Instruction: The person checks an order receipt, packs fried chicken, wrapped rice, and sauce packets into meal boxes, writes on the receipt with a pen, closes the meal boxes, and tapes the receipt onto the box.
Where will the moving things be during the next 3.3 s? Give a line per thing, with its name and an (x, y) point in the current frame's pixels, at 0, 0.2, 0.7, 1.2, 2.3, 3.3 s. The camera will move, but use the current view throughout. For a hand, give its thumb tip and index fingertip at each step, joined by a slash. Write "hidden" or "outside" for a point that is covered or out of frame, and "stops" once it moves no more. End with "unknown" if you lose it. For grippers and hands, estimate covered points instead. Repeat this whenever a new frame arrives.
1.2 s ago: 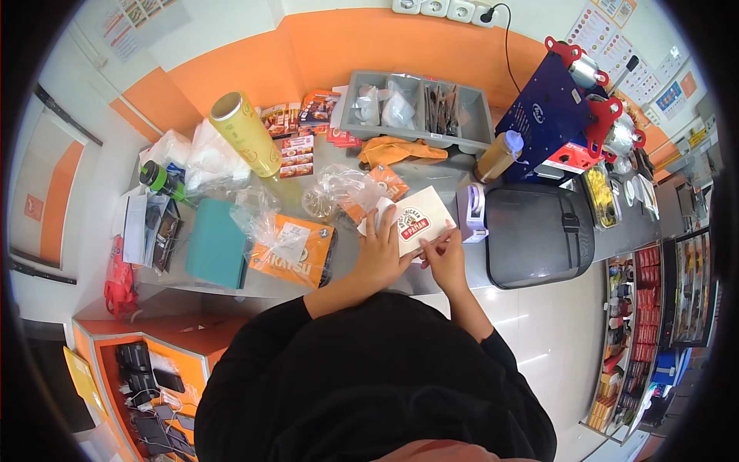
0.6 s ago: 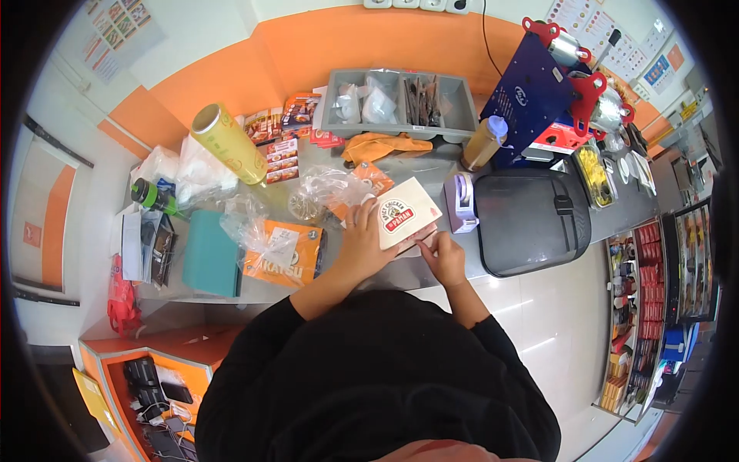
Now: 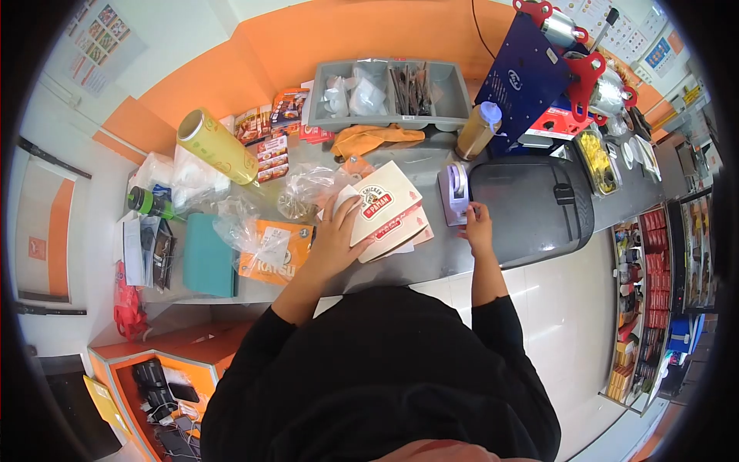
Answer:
white paper receipt: (346, 199) (344, 198) (366, 289) hidden hidden (363, 202)
strip of clear tape: hidden hidden (465, 225) (411, 242) (398, 244) hidden
left hand: (371, 238)/(358, 204) (370, 241)/(361, 205) (369, 281)/(379, 263) (390, 259)/(379, 240) (388, 253)/(379, 245) (372, 222)/(362, 192)
right hand: (467, 206)/(467, 205) (464, 204)/(463, 207) (465, 221)/(464, 225) (416, 241)/(419, 237) (403, 242)/(417, 247) (372, 200)/(371, 173)

